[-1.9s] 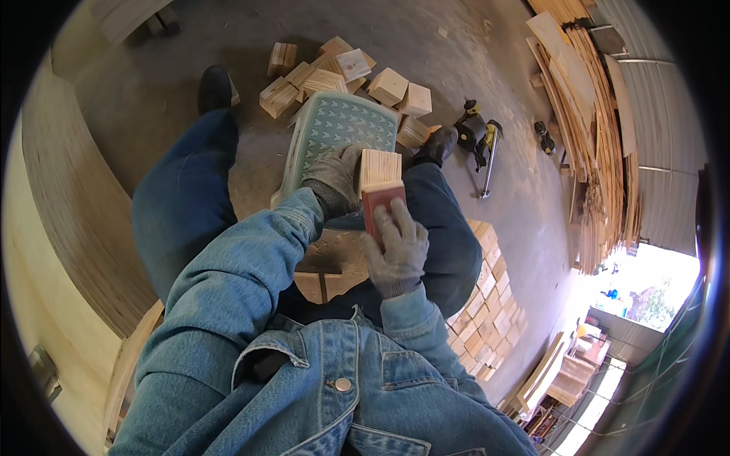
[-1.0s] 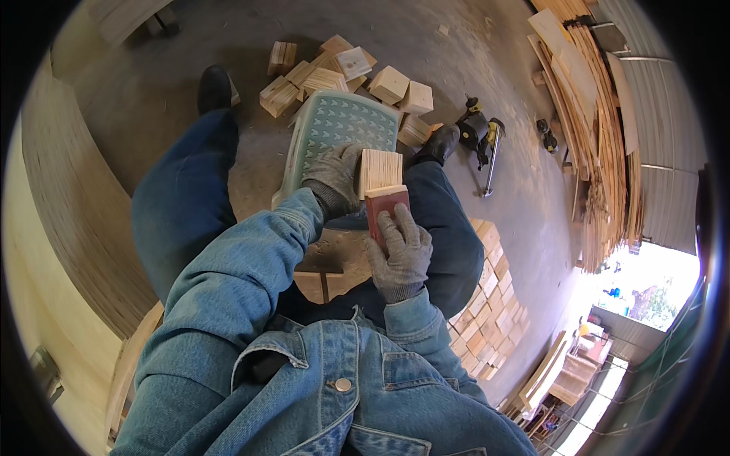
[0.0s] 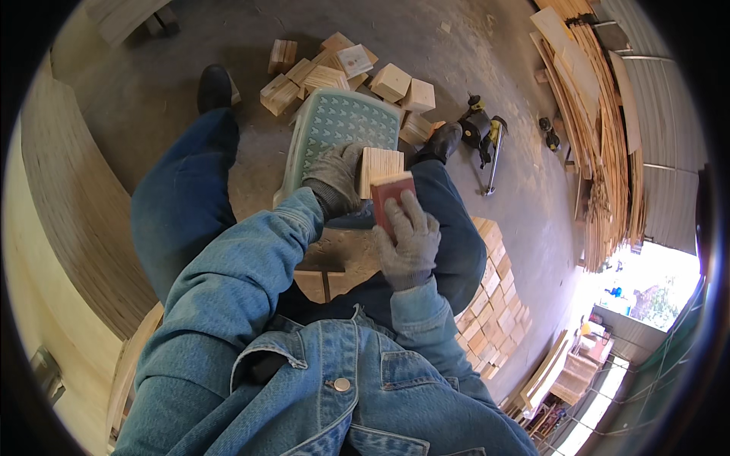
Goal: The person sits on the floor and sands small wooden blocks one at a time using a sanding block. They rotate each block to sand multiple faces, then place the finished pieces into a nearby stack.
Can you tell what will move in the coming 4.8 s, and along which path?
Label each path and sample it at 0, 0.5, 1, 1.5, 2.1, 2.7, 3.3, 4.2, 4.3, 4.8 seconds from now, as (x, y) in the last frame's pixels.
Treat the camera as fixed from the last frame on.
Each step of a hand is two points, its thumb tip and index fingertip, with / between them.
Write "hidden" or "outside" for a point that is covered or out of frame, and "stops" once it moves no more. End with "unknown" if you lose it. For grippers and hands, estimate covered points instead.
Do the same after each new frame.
small layered wooden block: (381, 169) (384, 175) (380, 174) (376, 175) (376, 149) (376, 154) (372, 174) (373, 164) (360, 177) (379, 169)
red sanding block: (394, 201) (418, 145) (414, 204) (404, 190) (399, 203) (406, 204) (398, 194) (385, 190) (383, 155) (385, 206)
left hand: (367, 196)/(365, 148) (369, 194)/(366, 148) (366, 196)/(360, 146) (380, 204)/(366, 148) (360, 191)/(352, 141) (369, 179)/(366, 123) (367, 198)/(364, 154) (367, 196)/(360, 147) (370, 199)/(361, 148) (373, 197)/(363, 149)
right hand: (379, 231)/(390, 203) (405, 166)/(421, 142) (408, 212)/(427, 191) (405, 195)/(415, 176) (394, 208)/(407, 191) (399, 212)/(418, 194) (380, 220)/(393, 192) (372, 220)/(383, 189) (372, 186)/(383, 156) (369, 232)/(381, 202)

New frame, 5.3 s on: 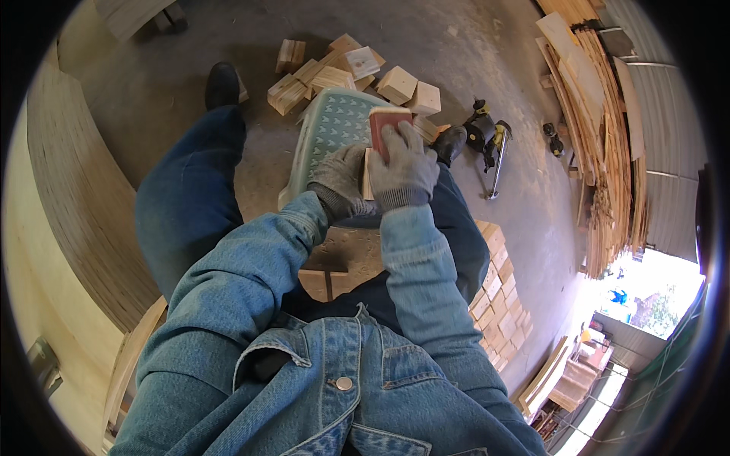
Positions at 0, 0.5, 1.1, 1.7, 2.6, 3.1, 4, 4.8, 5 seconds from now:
small layered wooden block: (368, 176) (386, 171) (365, 174) hidden hidden (342, 143) (345, 151) (372, 173) (377, 172)
red sanding block: (391, 132) (393, 213) (393, 137) (378, 160) (373, 147) (380, 171) (386, 171) (411, 171) (406, 216)
left hand: (375, 195)/(369, 148) (379, 195)/(370, 149) (379, 192)/(370, 152) (349, 177)/(343, 142) (328, 152)/(337, 138) (330, 146)/(346, 141) (354, 183)/(347, 140) (371, 194)/(367, 149) (370, 195)/(365, 149)
right hand: (375, 159)/(388, 133) (374, 242)/(390, 211) (374, 164)/(390, 140) (354, 192)/(369, 165) (352, 182)/(364, 153) (355, 209)/(369, 180) (366, 200)/(377, 173) (390, 197)/(407, 168) (386, 240)/(403, 212)

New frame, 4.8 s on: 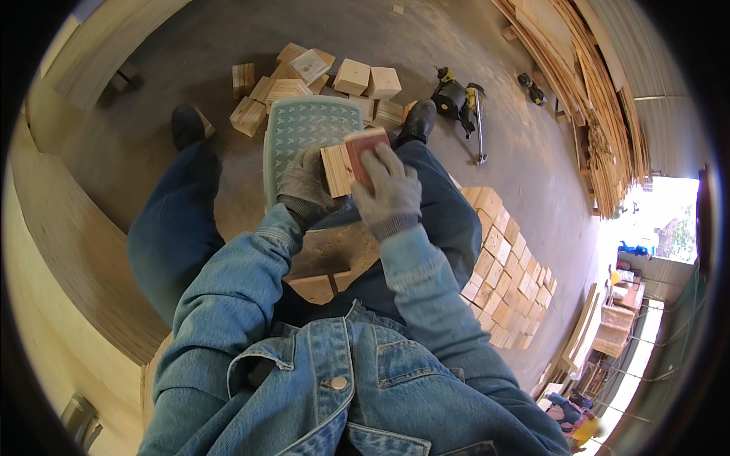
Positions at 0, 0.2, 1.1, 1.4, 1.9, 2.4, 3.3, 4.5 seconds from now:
small layered wooden block: (338, 170) (342, 167) (337, 164) (323, 156) (304, 146) hidden hidden hidden
red sanding block: (370, 157) (377, 203) (358, 195) (343, 140) (336, 176) (320, 134) (311, 135) (326, 152)
left hand: (343, 190)/(326, 148) (342, 191)/(324, 149) (343, 189)/(325, 146) (330, 184)/(319, 151) (288, 154)/(293, 140) unknown
right hand: (356, 189)/(365, 156) (364, 232)/(372, 200) (349, 229)/(354, 196) (328, 177)/(330, 146) (317, 198)/(318, 174) (305, 159)/(306, 144) (298, 168)/(298, 149) (314, 185)/(313, 163)

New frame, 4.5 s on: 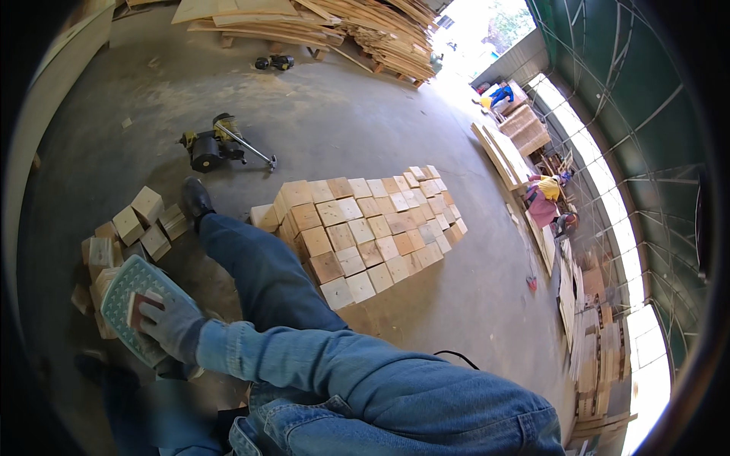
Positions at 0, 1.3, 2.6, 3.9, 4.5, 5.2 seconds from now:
small layered wooden block: hidden (169, 308) (148, 302) (162, 306) (166, 312) (165, 316)
red sanding block: (146, 313) (183, 305) (184, 291) (181, 314) (145, 289) (129, 290)
right hand: (162, 340)/(148, 327) (202, 329)/(182, 310) (189, 305)/(182, 278) (202, 336)/(181, 316) (163, 313)/(145, 290) (144, 310)/(131, 290)

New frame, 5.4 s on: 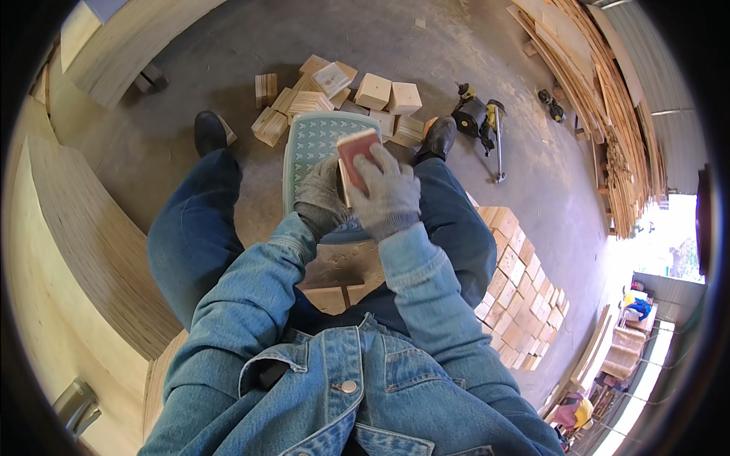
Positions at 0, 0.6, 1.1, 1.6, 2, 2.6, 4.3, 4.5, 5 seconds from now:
small layered wooden block: (344, 185) (339, 182) (370, 172) (279, 163) (302, 181) (295, 178) (347, 175) (388, 208) (422, 252)
red sanding block: (360, 160) (354, 161) (403, 178) (334, 187) (317, 206) (355, 183) (327, 199) (335, 216) (335, 211)
left hand: (361, 199)/(345, 161) (360, 199)/(347, 162) (364, 198)/(342, 153) (245, 159)/(253, 146) (258, 169)/(266, 157) (254, 169)/(263, 157) (274, 162)/(296, 149) (305, 188)/(320, 164) (325, 237)/(345, 191)
right hand: (354, 190)/(359, 161) (353, 193)/(355, 166) (394, 185)/(411, 167) (332, 219)/(342, 185) (327, 241)/(324, 211) (355, 216)/(365, 186) (343, 196)/(358, 175) (367, 195)/(346, 187) (377, 208)/(344, 197)

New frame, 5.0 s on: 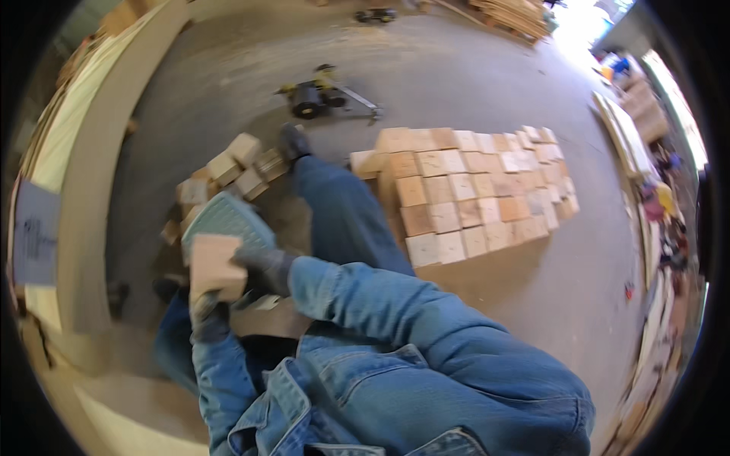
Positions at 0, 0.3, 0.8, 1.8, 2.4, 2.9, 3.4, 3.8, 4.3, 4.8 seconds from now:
small layered wooden block: (218, 267) (222, 226) (376, 150) (360, 171) stops
left hand: (207, 298)/(215, 259) (209, 285)/(206, 247) (189, 282)/(195, 268) (190, 298)/(193, 285) (188, 298)/(192, 287) (191, 296)/(193, 284) (190, 292)/(187, 282) (185, 293)/(183, 285) (186, 292)/(183, 286) (173, 251)/(161, 249)
right hand: (236, 252)/(227, 261) (263, 210)/(249, 212) (408, 162)/(396, 163) (375, 202)/(371, 210) (367, 206)/(364, 212) (368, 209)/(366, 215) (375, 219)/(377, 220) (376, 167)/(376, 167) (280, 165)/(278, 152) (252, 237)/(241, 217)

